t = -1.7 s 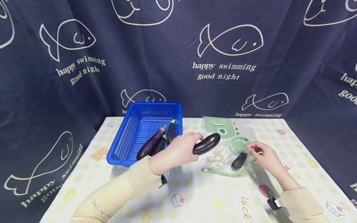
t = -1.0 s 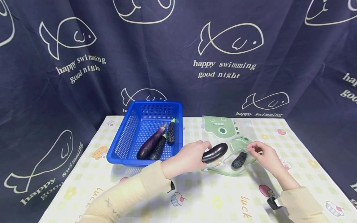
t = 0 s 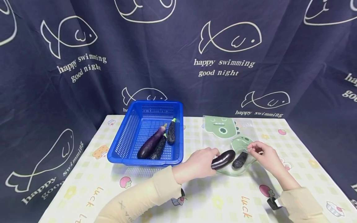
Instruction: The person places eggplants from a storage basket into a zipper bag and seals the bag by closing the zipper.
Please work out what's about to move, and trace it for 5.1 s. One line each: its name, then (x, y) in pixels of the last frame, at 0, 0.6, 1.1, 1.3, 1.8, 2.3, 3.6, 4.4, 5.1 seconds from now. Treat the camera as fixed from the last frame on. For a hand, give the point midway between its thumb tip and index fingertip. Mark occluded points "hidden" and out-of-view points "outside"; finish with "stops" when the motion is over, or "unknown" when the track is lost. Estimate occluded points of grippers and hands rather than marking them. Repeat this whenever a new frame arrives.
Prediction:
slim glossy dark eggplant: (220, 161) (225, 165) (226, 166) (227, 166) (229, 164) (229, 162) (223, 166) stops
left hand: (221, 165) (224, 171) (225, 169) (226, 169) (226, 169) (225, 170) (220, 179) (217, 178) (220, 177)

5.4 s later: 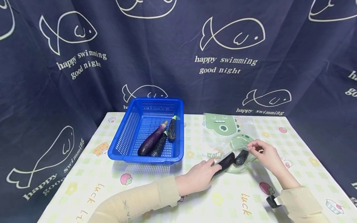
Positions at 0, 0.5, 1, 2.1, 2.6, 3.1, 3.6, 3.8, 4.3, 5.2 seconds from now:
slim glossy dark eggplant: (224, 164) (225, 163) (227, 161) (231, 158) (230, 159) (231, 158) (232, 157) (232, 157) (234, 155) (236, 152)
left hand: (221, 174) (222, 172) (225, 171) (229, 168) (224, 171) (226, 170) (228, 169) (228, 169) (229, 167) (233, 165)

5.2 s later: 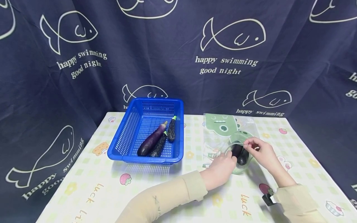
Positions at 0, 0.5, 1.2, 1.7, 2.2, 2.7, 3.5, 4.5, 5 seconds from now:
left hand: (233, 166) (234, 163) (235, 162) (234, 164) (230, 164) (225, 160) (208, 146) (177, 128) (169, 126)

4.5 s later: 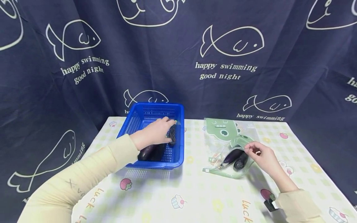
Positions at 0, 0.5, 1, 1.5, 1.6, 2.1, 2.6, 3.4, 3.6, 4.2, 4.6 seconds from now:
large purple eggplant: (150, 148) (150, 148) (150, 148) (150, 148) (150, 148) (150, 148) (150, 148) (154, 144) (154, 144) (152, 141) (152, 138)
left hand: (178, 132) (169, 130) (162, 128) (160, 130) (160, 131) (162, 137) (162, 139) (161, 140) (160, 140) (158, 136) (159, 133)

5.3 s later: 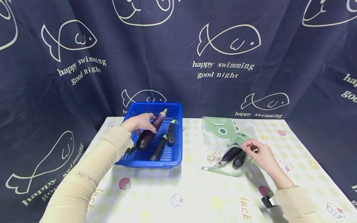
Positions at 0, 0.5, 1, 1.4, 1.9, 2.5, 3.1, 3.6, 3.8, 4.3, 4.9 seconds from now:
large purple eggplant: (151, 131) (151, 129) (152, 129) (152, 133) (158, 137) (162, 140) (168, 144) (173, 147) (176, 147) (182, 150) (188, 156)
left hand: (159, 125) (159, 123) (161, 124) (161, 126) (167, 131) (172, 134) (178, 138) (183, 140) (186, 140) (192, 143) (198, 150)

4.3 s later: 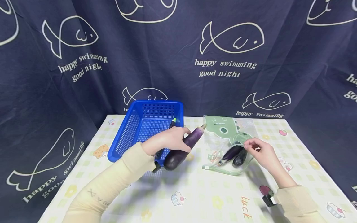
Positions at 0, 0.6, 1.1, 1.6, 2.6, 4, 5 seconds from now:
large purple eggplant: (184, 149) (189, 155) (194, 160) (200, 162) (211, 170) (224, 177) (228, 176)
left hand: (194, 142) (200, 149) (205, 153) (211, 158) (222, 165) (234, 175) (239, 173)

